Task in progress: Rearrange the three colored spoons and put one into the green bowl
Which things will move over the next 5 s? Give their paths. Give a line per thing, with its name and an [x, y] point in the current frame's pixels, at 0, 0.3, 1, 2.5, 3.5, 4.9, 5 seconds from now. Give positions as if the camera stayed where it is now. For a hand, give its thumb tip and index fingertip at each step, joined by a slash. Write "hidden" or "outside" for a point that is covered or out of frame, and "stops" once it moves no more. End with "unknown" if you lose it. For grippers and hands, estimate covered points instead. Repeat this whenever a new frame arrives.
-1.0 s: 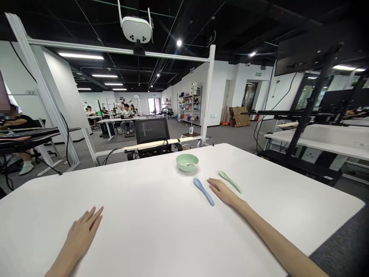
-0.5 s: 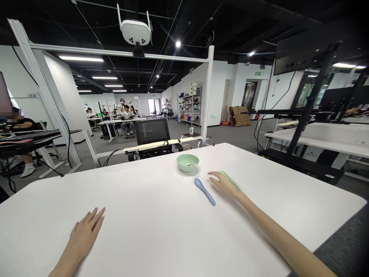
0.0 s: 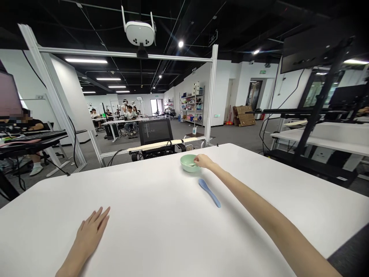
beige spoon: [193, 165] [193, 165] [186, 182] [175, 204] stops
blue spoon: [210, 192] [210, 192] [210, 192] hidden [229, 178] [238, 179] [238, 179]
green spoon: [234, 179] [234, 179] [234, 179] [234, 179] [214, 191] stops
left hand: [105, 217]/[107, 208] [106, 217]/[108, 208] [106, 217]/[107, 209] [182, 202]/[188, 194] [226, 205]/[216, 190] [223, 200]/[215, 187] [223, 200]/[215, 187]
right hand: [195, 161]/[194, 162] [193, 163]/[193, 164] [188, 182]/[184, 180] unknown

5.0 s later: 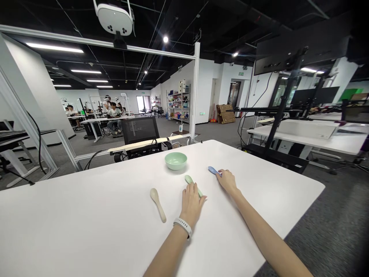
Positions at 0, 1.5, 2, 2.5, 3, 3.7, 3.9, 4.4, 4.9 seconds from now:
beige spoon: [159, 205] [159, 205] [159, 205] [159, 205] [157, 203] [177, 160] [176, 162] [179, 164] [179, 164]
left hand: [205, 196]/[198, 184] [75, 236]/[73, 226] stops
right hand: [217, 173]/[218, 172] [198, 178]/[195, 176] [198, 178]/[195, 176] [196, 175]/[192, 172] [157, 208]/[156, 205] [176, 160]/[178, 161] [176, 162]/[178, 160] [187, 159]/[185, 158] [198, 179]/[194, 177]

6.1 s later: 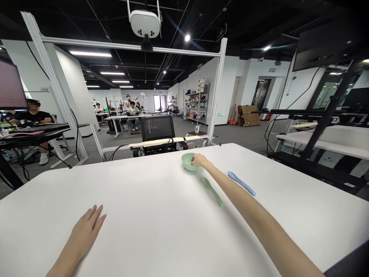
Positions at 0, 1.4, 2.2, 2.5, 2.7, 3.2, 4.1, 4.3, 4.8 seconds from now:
beige spoon: [192, 163] [213, 188] stops
green spoon: [212, 191] [186, 200] [184, 201] stops
left hand: [103, 216]/[102, 207] [196, 214]/[193, 199] [191, 215]/[189, 198] [191, 215]/[189, 198] [191, 215]/[189, 198] [191, 215]/[190, 197] [106, 207]/[103, 198] [103, 210]/[102, 203] [104, 211]/[102, 204]
right hand: [192, 163]/[192, 164] [211, 186]/[211, 184] [210, 188]/[210, 184] [210, 188]/[210, 184] [210, 188]/[210, 184] [210, 188]/[210, 185] [216, 177]/[211, 174] [215, 180]/[209, 177] [215, 179]/[211, 178]

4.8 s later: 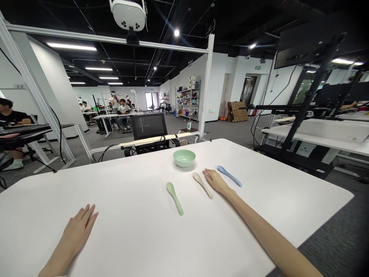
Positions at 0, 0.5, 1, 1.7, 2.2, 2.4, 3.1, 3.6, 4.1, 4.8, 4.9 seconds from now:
beige spoon: [203, 185] [205, 181] [188, 155] [187, 160] [187, 160] [187, 160] [187, 160] [189, 154] [201, 183] stops
right hand: [206, 174]/[202, 173] [206, 180]/[203, 178] [191, 155]/[190, 157] [199, 161]/[197, 159] [209, 178]/[205, 176] [209, 179]/[204, 176] [190, 156]/[190, 156] [191, 156]/[189, 154] [203, 185]/[201, 180] stops

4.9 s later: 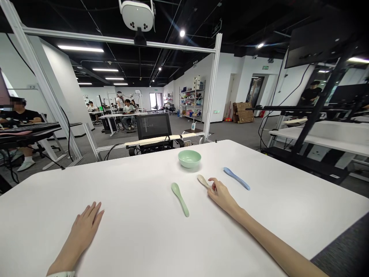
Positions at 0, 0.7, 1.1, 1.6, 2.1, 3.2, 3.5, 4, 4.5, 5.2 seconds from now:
blue spoon: [237, 178] [232, 175] [173, 194] [175, 201] [180, 199] stops
green spoon: [180, 199] [180, 199] [180, 199] [187, 184] [233, 176] stops
left hand: [100, 212]/[99, 204] [119, 199]/[120, 193] [177, 190]/[175, 204] [174, 194]/[172, 205] [176, 192]/[179, 204] [176, 192]/[178, 203] [176, 192]/[178, 203] [176, 191]/[179, 203] [145, 187]/[146, 198] [98, 215]/[97, 207]
right hand: [209, 189]/[207, 182] [231, 177]/[232, 178] [173, 199]/[177, 201] [189, 190]/[184, 182] [233, 178]/[229, 173] [235, 179]/[231, 176] [235, 179]/[232, 176] [234, 179]/[232, 176] [234, 176]/[231, 172] [211, 178]/[205, 176]

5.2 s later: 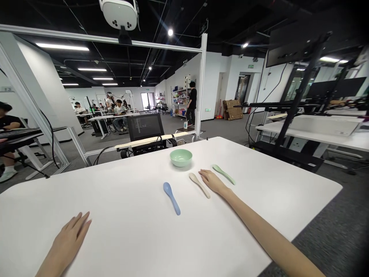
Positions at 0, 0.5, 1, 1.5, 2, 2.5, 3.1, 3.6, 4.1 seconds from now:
beige spoon: [199, 185] [199, 185] [198, 183] [186, 155] [184, 159] stops
right hand: [203, 175]/[198, 174] [203, 175]/[198, 174] [201, 186]/[197, 183] [190, 155]/[188, 158] [186, 155]/[186, 157] [207, 177]/[202, 172] [208, 175]/[203, 173] [185, 155]/[185, 156] [184, 159]/[184, 159]

